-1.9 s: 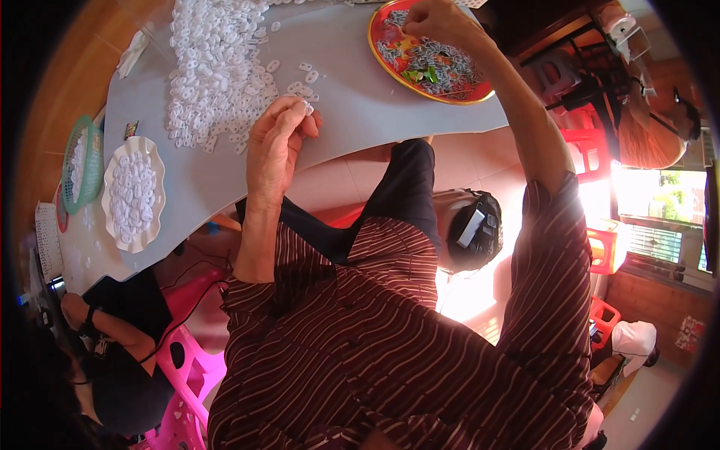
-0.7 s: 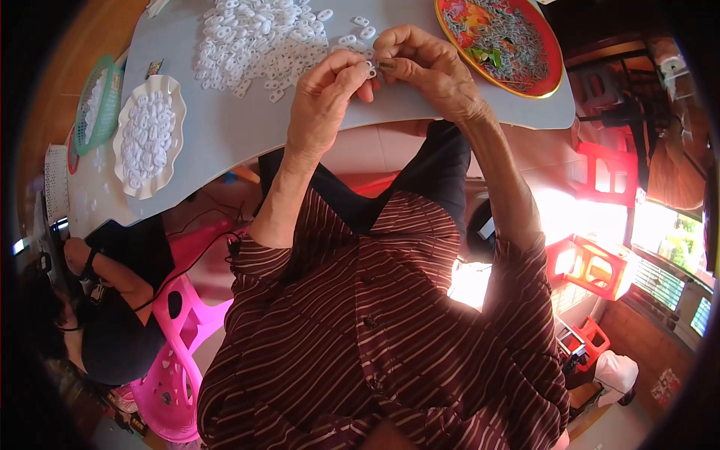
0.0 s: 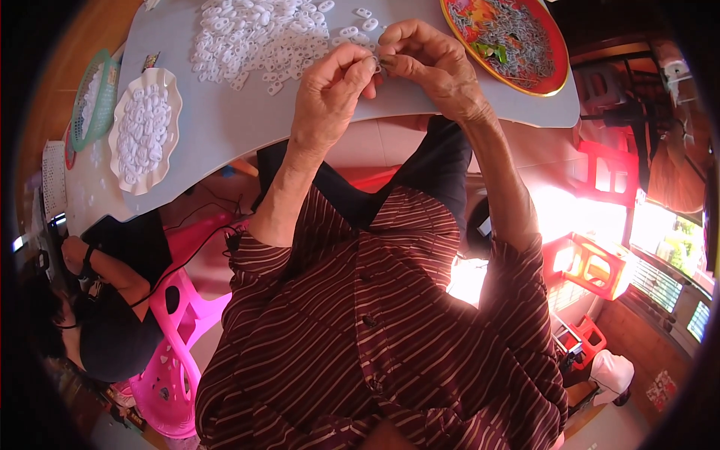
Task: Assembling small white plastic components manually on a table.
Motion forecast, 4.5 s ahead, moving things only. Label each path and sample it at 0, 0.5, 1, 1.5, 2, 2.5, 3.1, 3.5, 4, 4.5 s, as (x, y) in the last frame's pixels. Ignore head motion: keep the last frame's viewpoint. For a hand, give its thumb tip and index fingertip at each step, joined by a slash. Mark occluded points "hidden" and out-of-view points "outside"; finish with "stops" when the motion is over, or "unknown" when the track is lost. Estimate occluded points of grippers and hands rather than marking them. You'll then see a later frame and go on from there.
white plastic base piece: (376, 65) (376, 64) (379, 61) (373, 52) (395, 42) (396, 40) (386, 45) (379, 48) (379, 48) (375, 54)
white plastic oval cap: hidden hidden hidden hidden hidden (371, 10) (383, 27) (382, 29) (382, 37) (381, 40)
left hand: (371, 62)/(377, 68) (376, 67)/(383, 69) (376, 64)/(379, 68) (367, 59)/(375, 59) (368, 21)/(370, 13) (370, 14)/(372, 13) (377, 20)/(369, 36) (375, 21)/(364, 39) (376, 32)/(364, 51) (369, 34)/(367, 48)
right hand: (389, 62)/(383, 44) (386, 56)/(383, 59) (390, 47)/(385, 54) (378, 44)/(378, 55) (406, 37)/(393, 40) (405, 38)/(393, 31) (390, 45)/(397, 23) (386, 47)/(393, 23) (389, 50)/(389, 30) (385, 56)/(387, 30)

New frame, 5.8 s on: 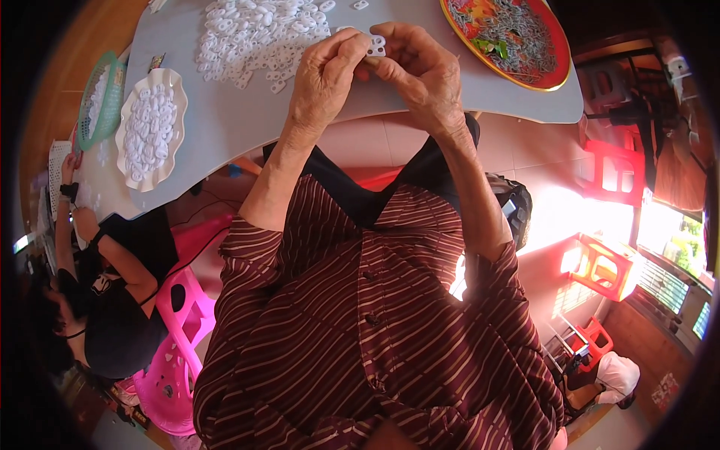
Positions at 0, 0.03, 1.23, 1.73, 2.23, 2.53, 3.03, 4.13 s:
white plastic oval cap: (378, 42) (378, 42) (378, 57) (377, 50) (375, 44) hidden hidden hidden
left hand: (363, 34)/(367, 50) (363, 35)/(366, 51) (363, 48)/(360, 61) (362, 42)/(364, 57) (361, 50)/(364, 62) (332, 46)/(350, 57) (319, 46)/(337, 53) (360, 33)/(362, 35)
right hand: (372, 60)/(375, 34) (373, 60)/(376, 34) (369, 67)/(381, 55) (373, 57)/(373, 48) (384, 43)/(380, 43) outside (367, 5)/outside (375, 22)/(367, 27)

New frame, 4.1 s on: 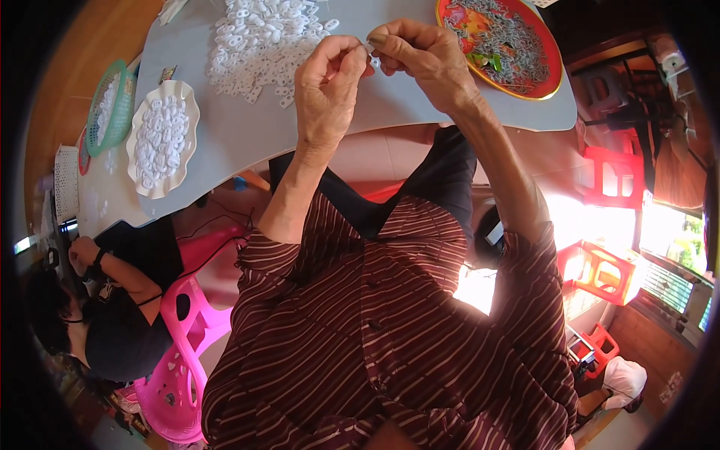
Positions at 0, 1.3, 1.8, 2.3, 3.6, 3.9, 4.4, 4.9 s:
white plastic base piece: (367, 48) (385, 63) (386, 68) (390, 69) (392, 74) (381, 64) (392, 72) (389, 76)
left hand: (364, 51)/(366, 52) (375, 60)/(380, 69) (378, 66)/(384, 75) (381, 69)/(388, 78) (386, 74)/(392, 81) (378, 68)/(386, 72) (382, 70)/(393, 81) (383, 74)/(385, 88)
right hand: (378, 41)/(370, 46) (472, 22)/(471, 17) (482, 27)/(484, 27) (476, 34)/(485, 31) (480, 26)/(479, 20) (428, 36)/(424, 39) (403, 55)/(395, 48) (398, 64)/(396, 45)

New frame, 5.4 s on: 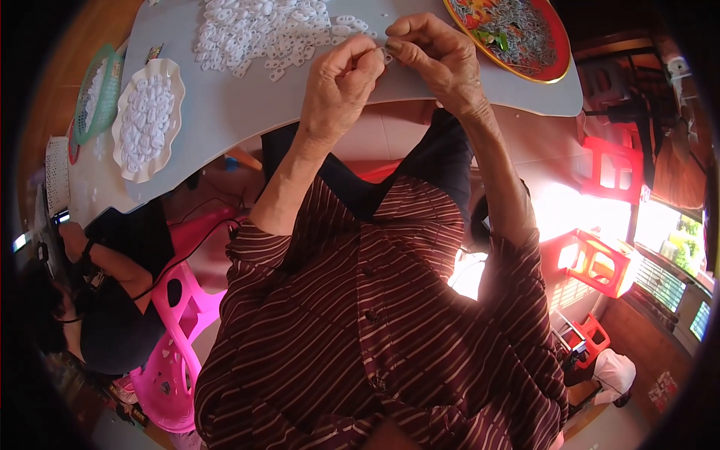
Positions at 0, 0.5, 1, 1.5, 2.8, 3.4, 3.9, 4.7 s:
white plastic base piece: (385, 55) (385, 53) (387, 54) (391, 48) (398, 36) (400, 33) (393, 38) (383, 46)
white plastic oval cap: hidden hidden hidden hidden hidden (385, 16) (395, 30) (388, 32)
left hand: (381, 54)/(377, 66) (382, 55)/(382, 64) (383, 58)/(381, 64) (388, 57)/(388, 58) (378, 37)/(382, 31) (376, 16)/(380, 26) (385, 29)/(377, 40) (376, 31)/(372, 37)
right hand: (394, 46)/(390, 31) (389, 42)/(388, 46) (393, 41)/(391, 44) (394, 42)/(394, 47) (412, 31)/(397, 29) (399, 40)/(399, 17) (397, 44)/(398, 18) (396, 48)/(392, 22)

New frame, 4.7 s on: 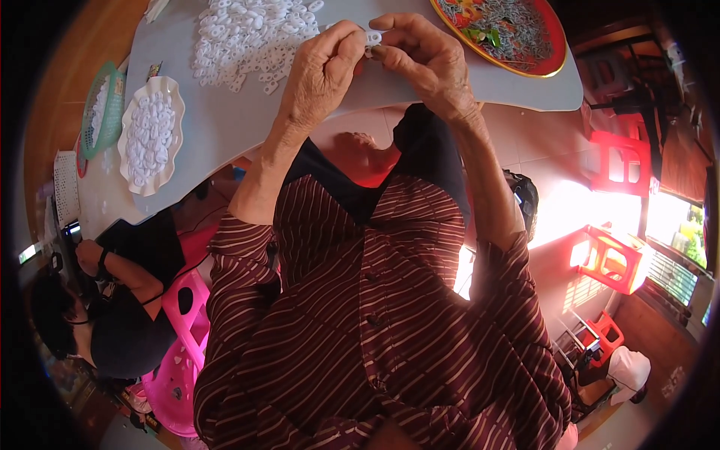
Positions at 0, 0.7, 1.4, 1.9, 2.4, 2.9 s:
white plastic oval cap: (372, 37) (373, 44) (378, 53) (375, 44) hidden hidden
left hand: (360, 38)/(358, 44) (358, 44)/(357, 50) (362, 50)/(357, 58) (365, 42)/(362, 52) (301, 35)/(325, 56) (308, 32)/(327, 49)
right hand: (381, 52)/(376, 27) (368, 66)/(369, 39) (370, 65)/(379, 53) (375, 54)/(373, 39) unknown

